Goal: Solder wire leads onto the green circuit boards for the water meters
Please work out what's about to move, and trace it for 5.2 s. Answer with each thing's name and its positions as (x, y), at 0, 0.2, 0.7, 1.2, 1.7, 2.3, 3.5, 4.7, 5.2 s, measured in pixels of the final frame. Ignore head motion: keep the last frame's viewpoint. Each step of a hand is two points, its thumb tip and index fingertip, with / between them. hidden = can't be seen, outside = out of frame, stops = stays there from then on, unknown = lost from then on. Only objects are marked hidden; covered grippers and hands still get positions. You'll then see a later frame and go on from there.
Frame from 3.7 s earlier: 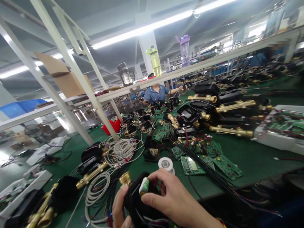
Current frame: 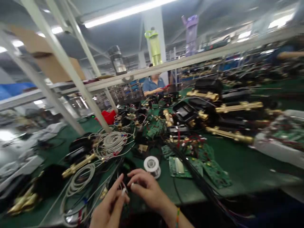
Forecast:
left hand: (119, 198)/(118, 180) (123, 195)/(122, 191) (124, 192)/(127, 193) (124, 197)/(125, 193) (123, 195)/(124, 191) (119, 197)/(124, 192) (121, 199)/(131, 197) (135, 193)/(138, 182) outside/(120, 213)
right hand: (125, 188)/(125, 188) (128, 186)/(125, 188) (126, 188)/(125, 189) (126, 185)/(123, 192) (126, 191)/(123, 193) (125, 184)/(128, 191) (130, 192)/(134, 197) (141, 206)/(138, 188) outside/(133, 192)

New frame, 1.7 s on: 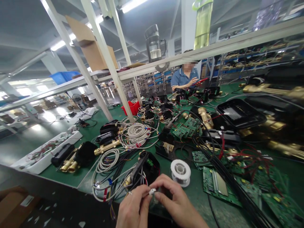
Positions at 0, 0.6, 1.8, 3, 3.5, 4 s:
green circuit board with LCD and wire leads: (154, 204) (161, 202) hidden hidden hidden (144, 210)
left hand: (151, 196)/(151, 191) (146, 196)/(150, 191) (148, 199)/(158, 201) (164, 199)/(167, 186) outside/(149, 218) (122, 203)/(132, 195)
right hand: (153, 191)/(148, 190) (151, 184)/(152, 190) (155, 191)/(159, 200) (168, 214)/(163, 190) outside/(156, 191) (156, 213)/(153, 190)

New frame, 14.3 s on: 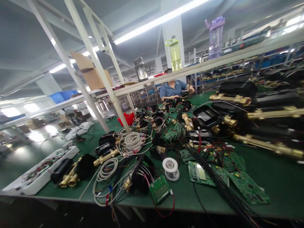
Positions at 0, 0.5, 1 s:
black water meter housing with brass pipe: (142, 175) (142, 175) (141, 169)

